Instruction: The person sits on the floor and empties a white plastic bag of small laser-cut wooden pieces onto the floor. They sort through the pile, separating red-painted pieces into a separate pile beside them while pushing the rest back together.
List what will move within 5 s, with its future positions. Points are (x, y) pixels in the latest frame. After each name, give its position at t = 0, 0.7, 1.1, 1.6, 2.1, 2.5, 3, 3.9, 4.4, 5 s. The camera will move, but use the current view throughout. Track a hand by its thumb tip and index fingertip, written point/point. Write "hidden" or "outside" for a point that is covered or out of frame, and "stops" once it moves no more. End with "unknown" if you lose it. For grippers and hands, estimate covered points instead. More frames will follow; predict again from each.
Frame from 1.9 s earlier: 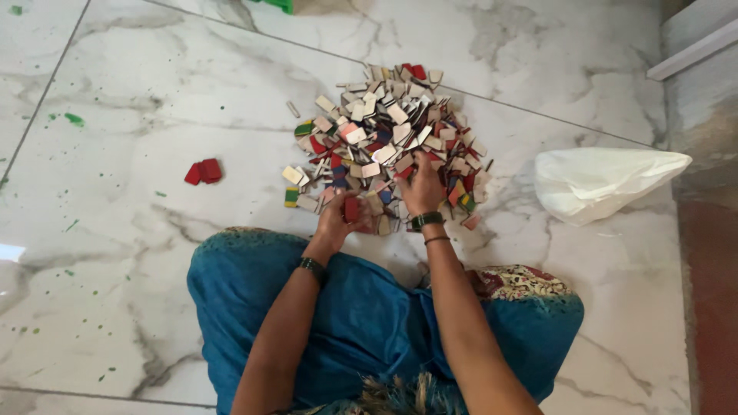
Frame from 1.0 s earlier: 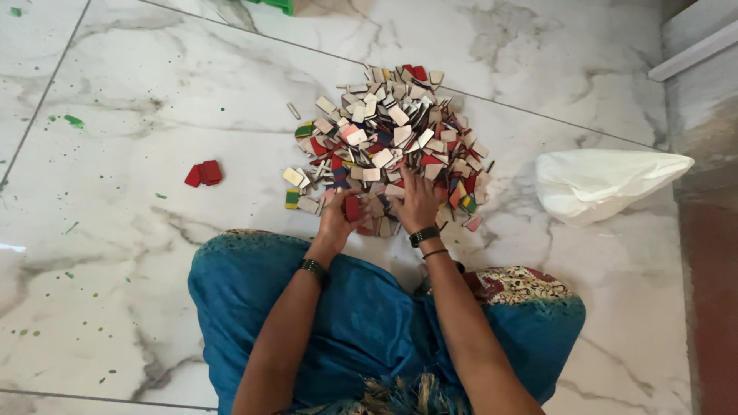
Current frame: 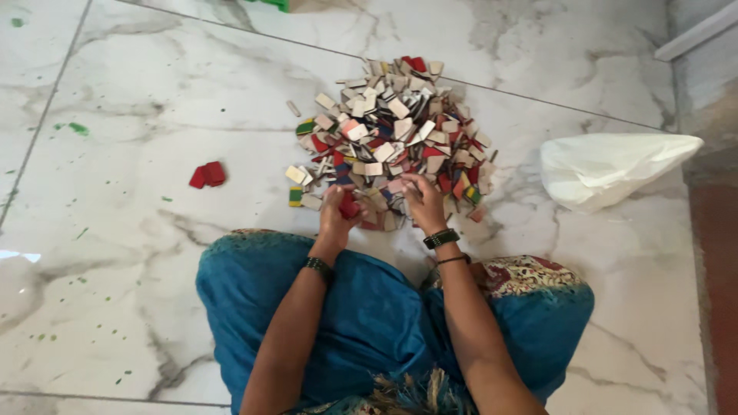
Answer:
bunch of red wooden pieces: (348, 205) (345, 207) (346, 212) (355, 214) (350, 216) (352, 214) (357, 214) (369, 214) (344, 202) (367, 207)
left hand: (339, 184)/(352, 182) (354, 199)/(348, 187) (346, 193)/(348, 189) (339, 192)/(357, 193) (347, 195)/(352, 197) (343, 190)/(357, 194) (333, 186)/(359, 189) (350, 188)/(373, 184) (353, 199)/(346, 184) (382, 210)/(376, 192)
right hand: (404, 186)/(403, 175) (421, 168)/(431, 152) (422, 179)/(426, 163) (372, 212)/(387, 195) (431, 216)/(447, 200) (446, 189)/(445, 182) (444, 200)/(450, 179) (451, 232)/(462, 217) (442, 220)/(450, 212) (389, 210)/(390, 200)

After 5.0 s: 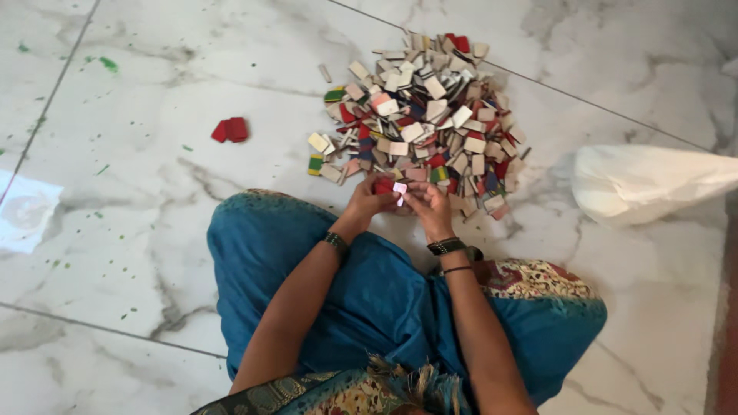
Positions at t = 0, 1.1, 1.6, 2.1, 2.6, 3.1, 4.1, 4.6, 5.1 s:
bunch of red wooden pieces: (384, 187) (237, 147) stops
left hand: (398, 193)/(395, 173) (251, 148)/(217, 130) (364, 171)/(360, 158) (371, 173)/(373, 175) (384, 202)/(377, 176) (383, 215)/(382, 184) (390, 199)/(376, 172) (368, 168)/(387, 175) (375, 173)/(397, 180)
right hand: (405, 193)/(408, 184) (416, 210)/(421, 194) (409, 198)/(420, 185) (400, 204)/(393, 188) (424, 185)/(431, 164) (415, 204)/(409, 185) (450, 191)/(438, 176) (428, 185)/(436, 169) (437, 189)/(435, 178)

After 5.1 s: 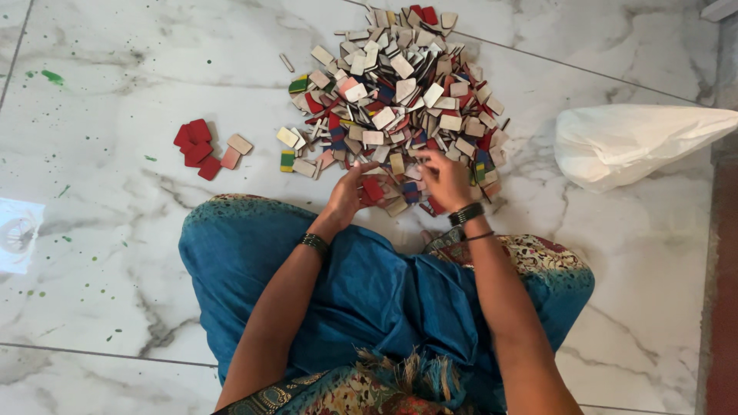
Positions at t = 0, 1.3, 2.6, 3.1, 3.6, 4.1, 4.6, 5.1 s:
red wooden piece with plain back: (240, 144) (240, 144) (240, 144) (240, 144) (251, 146) (235, 128) (227, 129) (219, 130)
red wooden piece: (371, 190) (368, 199) hidden (207, 131) (198, 129) stops
left hand: (355, 161)/(379, 165) (366, 166)/(384, 179) (300, 138)/(308, 120) (207, 134)/(212, 120) (262, 159)/(252, 133) (239, 130)/(240, 124) (258, 140)/(251, 127) (353, 169)/(363, 146)
right hand: (421, 171)/(418, 159) (388, 199)/(392, 200) (414, 176)/(412, 172) (417, 175)/(416, 171) (421, 173)/(419, 167) (413, 172)/(411, 166) (412, 173)/(411, 167) (386, 209)/(381, 177)

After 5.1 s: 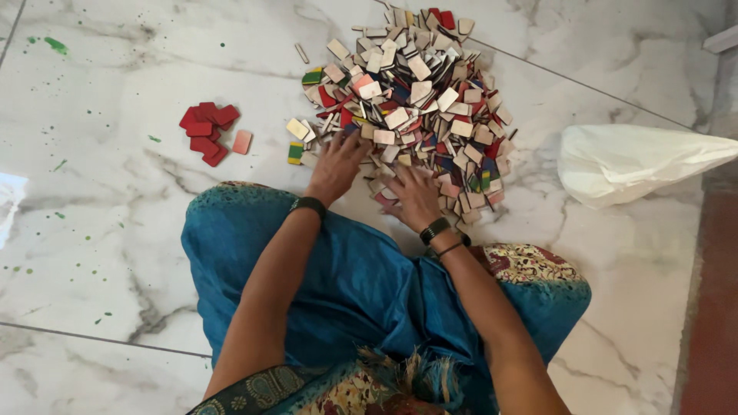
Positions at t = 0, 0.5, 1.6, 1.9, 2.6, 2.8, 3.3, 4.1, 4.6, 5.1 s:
green and yellow wooden piece with cream back: (297, 128) (297, 128) (297, 128) (297, 128) (297, 128) (297, 128) (297, 128) (297, 128) (297, 129) (318, 146)
left hand: (356, 166)/(368, 144) (362, 185)/(368, 178) (388, 251)/(379, 251) (389, 238)/(389, 236) (332, 179)/(332, 173) (333, 181)/(331, 173) (335, 199)/(339, 184) (353, 198)/(365, 165) (327, 169)/(312, 139) (345, 176)/(345, 167)
right hand: (385, 209)/(383, 176) (422, 174)/(423, 156) (422, 151)/(425, 132) (431, 160)/(434, 148) (350, 134)/(345, 108) (364, 164)/(351, 133) (407, 201)/(398, 200) (389, 190)/(373, 170) (423, 179)/(416, 164) (421, 176)/(420, 161)

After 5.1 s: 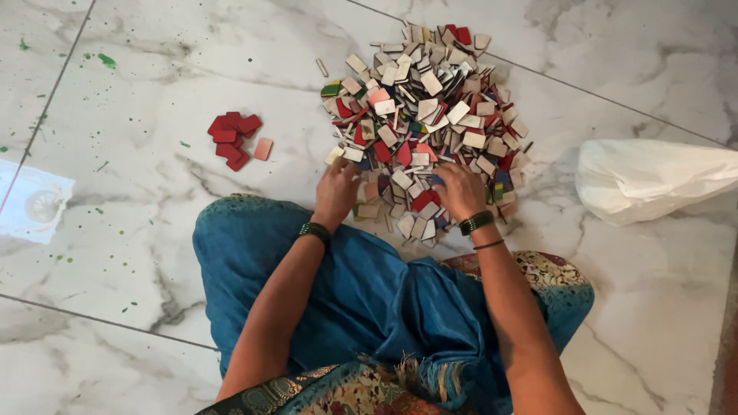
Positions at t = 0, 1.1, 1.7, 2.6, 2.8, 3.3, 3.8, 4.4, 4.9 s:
green and yellow wooden piece: (310, 159) (310, 159) (310, 159) (357, 188) (356, 184) (357, 187) (352, 188) stops
left hand: (361, 185)/(362, 175) (365, 218)/(357, 198) (340, 192)/(331, 171) (363, 199)/(349, 176) (355, 195)/(348, 170) (350, 192)/(342, 171) (356, 194)/(350, 184) (342, 183)/(330, 164) (353, 186)/(349, 182)
right hand: (436, 187)/(435, 172) (416, 202)/(415, 194) stops

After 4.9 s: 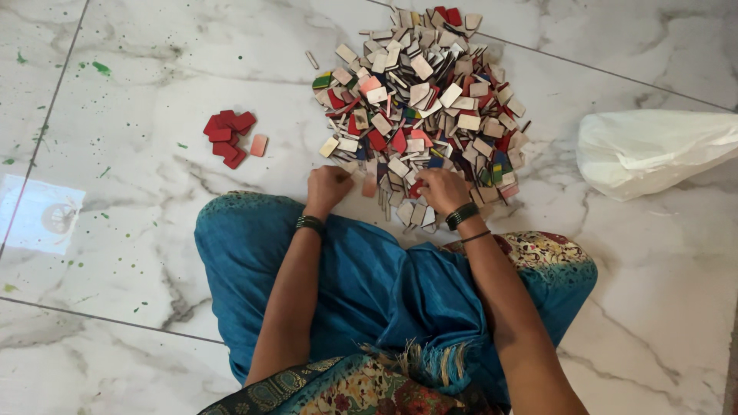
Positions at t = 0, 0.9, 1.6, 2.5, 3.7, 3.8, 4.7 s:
green and yellow wooden piece with cream back: (329, 146) (330, 145) (333, 142) (347, 167) (342, 179) (342, 179) hidden
left hand: (353, 178)/(349, 174) (347, 174)/(342, 167) (328, 147)/(325, 127) (343, 170)/(348, 152) (339, 145)/(346, 151) (340, 148)/(346, 151) (341, 153)/(347, 149)
right hand: (422, 189)/(418, 179) (422, 191)/(419, 179) (423, 183)/(418, 174) (412, 171)/(412, 164) (406, 157)/(402, 143) (403, 160)/(398, 151) (446, 146)/(442, 135)

